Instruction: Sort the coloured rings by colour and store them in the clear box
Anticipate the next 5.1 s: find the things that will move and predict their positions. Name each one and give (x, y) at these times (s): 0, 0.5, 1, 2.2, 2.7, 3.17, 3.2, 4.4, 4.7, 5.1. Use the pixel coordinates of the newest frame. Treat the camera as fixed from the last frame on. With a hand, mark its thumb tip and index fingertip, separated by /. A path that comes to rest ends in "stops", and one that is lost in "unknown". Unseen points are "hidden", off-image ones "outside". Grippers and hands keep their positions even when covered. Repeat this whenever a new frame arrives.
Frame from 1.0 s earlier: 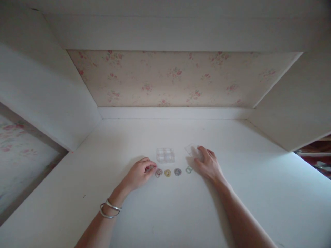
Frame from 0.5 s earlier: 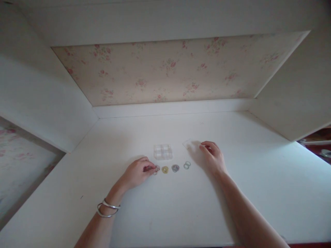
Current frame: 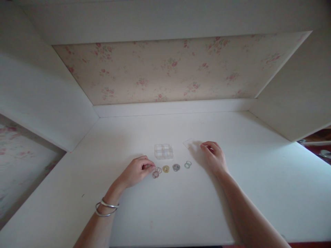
left hand: (155, 168)/(156, 170) (154, 151)/(156, 152) (157, 147)/(159, 148) (155, 146)/(156, 147) (150, 148)/(152, 149) (150, 168)/(151, 172) (150, 168)/(151, 173) (145, 176)/(147, 178) (144, 176)/(146, 179) (147, 172)/(148, 175)
right hand: (203, 145)/(202, 146) (204, 145)/(203, 146) (205, 145)/(203, 146) (205, 145)/(204, 146) (202, 148)/(200, 149) (157, 174)/(158, 178) (157, 173)/(158, 178) (162, 145)/(162, 146) (163, 143)/(162, 146) (194, 148)/(192, 148)

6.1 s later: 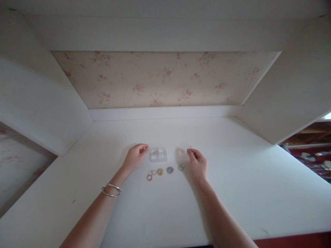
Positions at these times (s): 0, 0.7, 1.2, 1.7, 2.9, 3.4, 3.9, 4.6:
pink ring: hidden hidden hidden hidden (152, 173) (148, 169) (152, 157) (151, 167)
pink ring: (149, 177) (149, 178) (150, 180) (150, 175) (157, 146) hidden hidden hidden
left hand: (149, 149)/(150, 149) (143, 166)/(145, 168) (142, 166)/(145, 168) (142, 167)/(145, 169) (147, 174)/(148, 175) (146, 169)/(149, 170) (154, 157)/(154, 158) (147, 166)/(148, 169)
right hand: (190, 151)/(187, 151) (153, 177)/(153, 181) (151, 177)/(151, 181) (152, 174)/(151, 179) (159, 144)/(159, 149) (188, 158)/(187, 158) stops

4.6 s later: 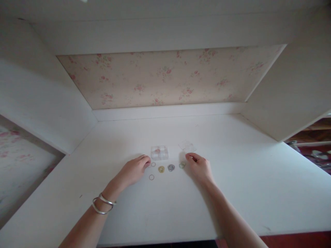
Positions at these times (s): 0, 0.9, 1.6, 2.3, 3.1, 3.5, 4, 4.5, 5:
pink ring: (152, 177) (152, 177) (152, 177) (152, 176) (156, 147) hidden hidden hidden hidden
pink ring: (153, 165) (153, 165) (153, 165) (153, 165) (152, 171) (152, 171) (156, 150) hidden hidden
left hand: (148, 163)/(150, 166) (149, 149)/(151, 148) (148, 165)/(151, 165) (150, 169)/(154, 169) (151, 171)/(152, 173) (150, 171)/(151, 173) (155, 150)/(155, 152) (144, 152)/(145, 153) (156, 166)/(157, 170)
right hand: (188, 156)/(186, 157) (188, 155)/(185, 157) (161, 172)/(159, 175) (158, 181)/(154, 180) (157, 146)/(158, 149) (186, 148)/(185, 149) (189, 153)/(187, 154) (189, 153)/(187, 155) (172, 169)/(170, 170)

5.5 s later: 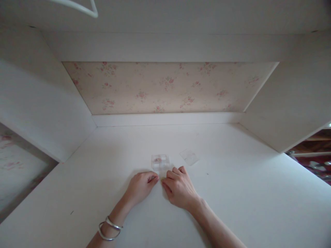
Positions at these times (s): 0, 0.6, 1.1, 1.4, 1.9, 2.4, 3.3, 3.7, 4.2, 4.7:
left hand: (158, 177)/(159, 181) (158, 178)/(159, 181) (160, 183)/(164, 183) (159, 182)/(161, 184) (156, 178)/(157, 182) (155, 177)/(155, 183) (156, 177)/(156, 181) (153, 168)/(154, 168) (167, 158)/(165, 162) (159, 163)/(164, 161)
right hand: (165, 183)/(167, 188) (176, 176)/(173, 179) (183, 167)/(179, 169) (185, 164)/(182, 167) (185, 164)/(181, 167) (187, 163)/(183, 165) (174, 154)/(171, 156) (178, 190)/(174, 194) stops

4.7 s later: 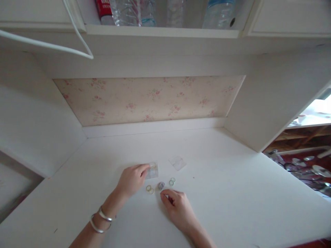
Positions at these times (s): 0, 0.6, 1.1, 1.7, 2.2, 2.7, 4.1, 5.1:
yellow ring: (148, 188) (148, 188) (148, 188) (148, 188) (148, 188) (146, 182) (145, 178) hidden
left hand: (146, 169)/(151, 168) (144, 192)/(148, 185) (141, 193)/(146, 187) (137, 190)/(140, 191) (136, 188)/(139, 191) (139, 190)/(144, 184) (142, 180)/(144, 180) (135, 176)/(136, 176)
right hand: (164, 195)/(160, 201) (153, 192)/(150, 195) (148, 190)/(148, 194) (146, 194)/(145, 197) (146, 192)/(146, 195) (152, 176)/(152, 179) (153, 198)/(154, 203) (155, 194)/(154, 197)

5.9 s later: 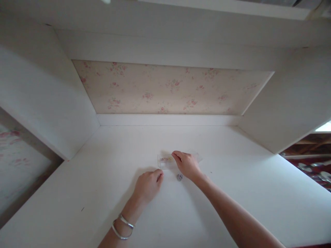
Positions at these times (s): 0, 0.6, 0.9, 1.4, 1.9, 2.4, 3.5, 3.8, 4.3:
purple ring: hidden hidden hidden (183, 176) (182, 177) (181, 179) (167, 163) stops
left hand: (162, 175)/(162, 178) (163, 176)/(163, 180) (166, 178)/(167, 182) (182, 181)/(184, 177) (179, 181)/(182, 178) (180, 181)/(182, 181) (164, 169)/(165, 164) (170, 176)/(172, 173) (175, 182)/(176, 182)
right hand: (175, 156)/(173, 159) (197, 162)/(194, 164) (198, 163)/(194, 164) (197, 164)/(193, 165) (197, 165)/(193, 166) (196, 165)/(192, 166) (196, 166)/(192, 168) (196, 169)/(192, 170) (185, 182)/(181, 184)

